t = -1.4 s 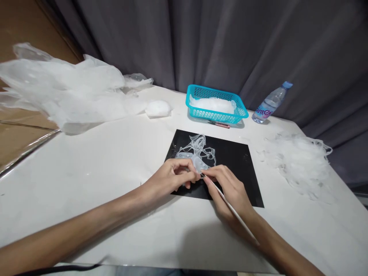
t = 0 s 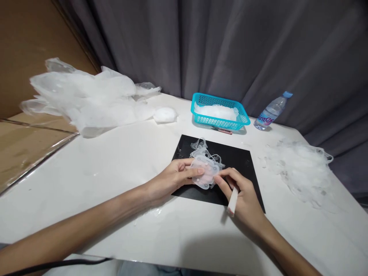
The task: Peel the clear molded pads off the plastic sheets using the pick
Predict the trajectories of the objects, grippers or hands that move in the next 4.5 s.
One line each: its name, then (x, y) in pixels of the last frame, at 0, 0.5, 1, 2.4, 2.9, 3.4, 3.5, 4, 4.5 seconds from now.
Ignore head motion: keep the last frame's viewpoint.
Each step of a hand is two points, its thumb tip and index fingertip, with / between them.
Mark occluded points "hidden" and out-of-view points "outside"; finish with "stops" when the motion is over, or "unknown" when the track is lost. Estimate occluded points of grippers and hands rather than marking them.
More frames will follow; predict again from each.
white flat pick tool: (233, 201) (224, 188) (222, 192) (233, 194) (236, 195) (227, 191) (234, 192) (227, 186) (236, 180)
left hand: (207, 171)/(211, 170) (210, 174)/(207, 174) (208, 180)/(206, 181) (213, 175)/(208, 174) (212, 174)/(208, 173) (212, 173)/(207, 172) (212, 176)/(207, 174) (211, 184)/(212, 189) (212, 177)/(210, 183)
right hand: (216, 178)/(215, 183) (218, 176)/(220, 184) (212, 173)/(204, 163) (215, 184)/(211, 180) (215, 187)/(210, 180) (216, 180)/(213, 180) (218, 179)/(215, 178) (213, 175)/(213, 180) (218, 169)/(215, 173)

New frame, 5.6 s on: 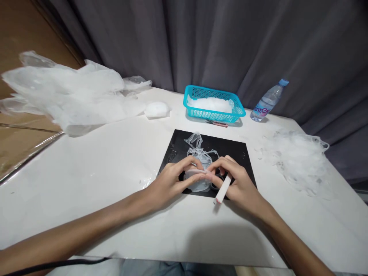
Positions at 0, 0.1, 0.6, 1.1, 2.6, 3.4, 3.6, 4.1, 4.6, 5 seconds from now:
white flat pick tool: (223, 190) (222, 186) (206, 165) (315, 147) (306, 139) (237, 152) (237, 153) (233, 155) (217, 173) (219, 176)
stringy clear plastic sheet remnant: (199, 163) (199, 163) (197, 158) (294, 153) hidden hidden hidden hidden hidden hidden
clear plastic sheet of molded pads: (157, 110) (157, 110) (157, 110) (157, 110) (157, 110) (157, 110) (154, 109) (161, 108) (190, 138) (195, 161)
left hand: (204, 176)/(203, 173) (202, 172)/(199, 167) (183, 149)/(179, 150) (180, 147)/(176, 151) (114, 116)/(114, 119) (142, 114)/(138, 108) (154, 106)/(148, 104) (164, 111)/(163, 102) (183, 144)/(184, 144) (206, 177)/(203, 170)
right hand: (207, 176)/(207, 175) (209, 170)/(209, 173) (203, 152)/(203, 153) (307, 137)/(314, 146) (305, 128)/(302, 128) (237, 143)/(235, 142) (237, 142)/(235, 142) (230, 145)/(229, 145) (213, 158)/(210, 156) (206, 165)/(205, 154)

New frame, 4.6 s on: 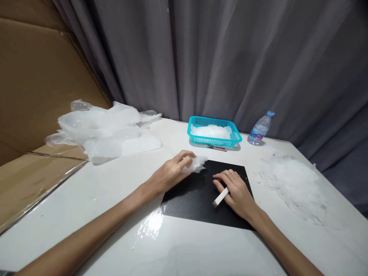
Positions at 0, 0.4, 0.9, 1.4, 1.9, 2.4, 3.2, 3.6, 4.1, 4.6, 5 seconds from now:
white flat pick tool: (221, 197) (222, 200) (226, 196) (235, 179) (247, 183) (255, 180) (234, 183) (233, 182) (231, 199) (227, 203) (224, 207)
clear plastic sheet of molded pads: (195, 163) (200, 184) (199, 178) (205, 173) (200, 180) (208, 196) (210, 201) (208, 198) (209, 196) (204, 195) (196, 199)
left hand: (190, 168)/(190, 169) (210, 200)/(207, 193) (185, 159)/(187, 146) (178, 166)/(182, 162) (188, 164)/(177, 176) (202, 199)/(207, 181) (215, 215)/(202, 223) (206, 190)/(210, 173) (215, 176)/(223, 176) unknown
right hand: (216, 182)/(214, 179) (210, 189)/(209, 178) (221, 181)/(212, 173) (238, 169)/(231, 167) (241, 167)/(237, 170) (239, 167)/(244, 171) (228, 173)/(225, 170) (226, 174)/(228, 161) (220, 172)/(211, 160) (223, 186)/(204, 179) (207, 197)/(202, 186)

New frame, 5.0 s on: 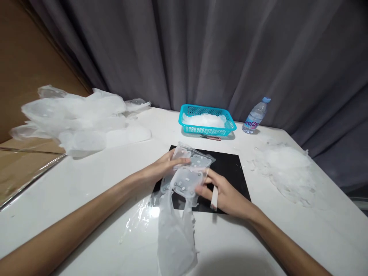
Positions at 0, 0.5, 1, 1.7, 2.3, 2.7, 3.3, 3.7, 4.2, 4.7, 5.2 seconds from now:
white flat pick tool: (214, 198) (218, 178) (215, 203) (221, 215) (244, 176) (239, 171) (231, 181) (229, 181) (228, 183) (228, 185) (232, 177)
clear plastic sheet of molded pads: (185, 192) (191, 191) stops
clear molded pad: hidden hidden hidden (201, 157) (207, 162) (210, 163) (208, 165) (208, 165) (208, 165) (208, 165) (206, 163)
clear molded pad: hidden hidden hidden (179, 155) (184, 159) (186, 159) (182, 159) stops
left hand: (191, 156)/(192, 156) (187, 157)/(181, 140) (196, 207)/(198, 160) (185, 211)/(196, 160) (202, 195)/(210, 181) (209, 183)/(212, 163) (209, 183)/(207, 164) (210, 185)/(206, 162) (210, 184)/(206, 162) (210, 185)/(206, 162) (209, 184)/(201, 153)
right hand: (196, 189)/(192, 178) (206, 178)/(210, 159) (211, 220)/(200, 205) (206, 216)/(209, 215) (223, 170)/(220, 186) (218, 167)/(218, 173) (212, 178)/(210, 179) (212, 178)/(210, 180) (214, 180)/(210, 181) (213, 180)/(208, 181) (216, 162)/(210, 163)

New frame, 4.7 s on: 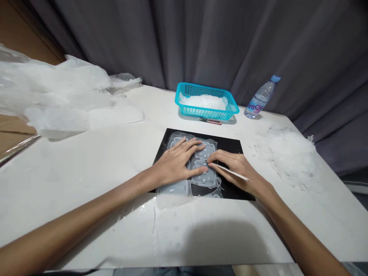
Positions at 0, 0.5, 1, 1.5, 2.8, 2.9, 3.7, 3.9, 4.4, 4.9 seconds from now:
white flat pick tool: (229, 170) (232, 162) (237, 167) (220, 159) (225, 157) (223, 156) (226, 156) (225, 156) (220, 157) (218, 158)
clear molded pad: (206, 150) (204, 147) (198, 149) (195, 162) (196, 157) (196, 157) (199, 155) (200, 155) (196, 148) (196, 146)
left hand: (208, 171)/(204, 147) (208, 169)/(198, 137) (194, 137)/(197, 153) (203, 153)/(200, 157) (196, 147)/(200, 151) (196, 145)/(200, 150) (187, 133)/(207, 148) (184, 131)/(207, 148) (176, 126)/(200, 139) (173, 124)/(200, 137)
right hand: (213, 165)/(207, 166) (216, 147)/(209, 147) (212, 153)/(202, 149) (211, 143)/(202, 143) (206, 149)/(205, 153) (206, 148)/(206, 152) (209, 146)/(208, 149) (214, 143)/(209, 144) (219, 143)/(216, 145) (215, 145)/(214, 147)

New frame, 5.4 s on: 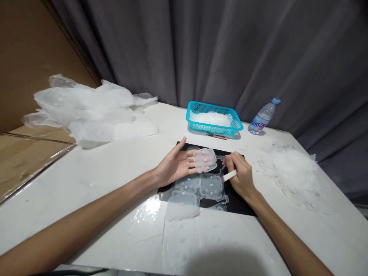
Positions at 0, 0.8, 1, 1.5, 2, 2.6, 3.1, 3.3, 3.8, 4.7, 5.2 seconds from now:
white flat pick tool: (230, 176) (229, 139) (231, 109) (229, 157) (221, 184) (219, 185) (225, 186) (221, 186) (224, 191) (242, 173) (227, 170)
clear molded pad: (205, 159) (208, 145) (215, 112) (207, 117) hidden hidden hidden hidden hidden hidden hidden
clear molded pad: (186, 162) (186, 162) (186, 162) (186, 162) (186, 162) (186, 162) (186, 162) (186, 162) (188, 170) (190, 165) (193, 164)
left hand: (186, 138)/(209, 151) (197, 163)/(201, 155) (192, 174)/(197, 158) (195, 186)/(199, 162) (200, 190)/(203, 162) (200, 190)/(203, 160) (200, 192)/(205, 161) (200, 192)/(204, 161) (200, 191)/(204, 157) (201, 161)/(201, 167) (202, 160)/(203, 165)
right hand: (227, 158)/(223, 166) (218, 139)/(220, 142) (224, 109)/(225, 118) (218, 144)/(210, 152) (202, 180)/(200, 183) (201, 181)/(199, 184) (206, 182)/(201, 183) (203, 183)/(199, 184) (203, 174)/(196, 171) (215, 162)/(206, 164) (208, 163)/(208, 154)

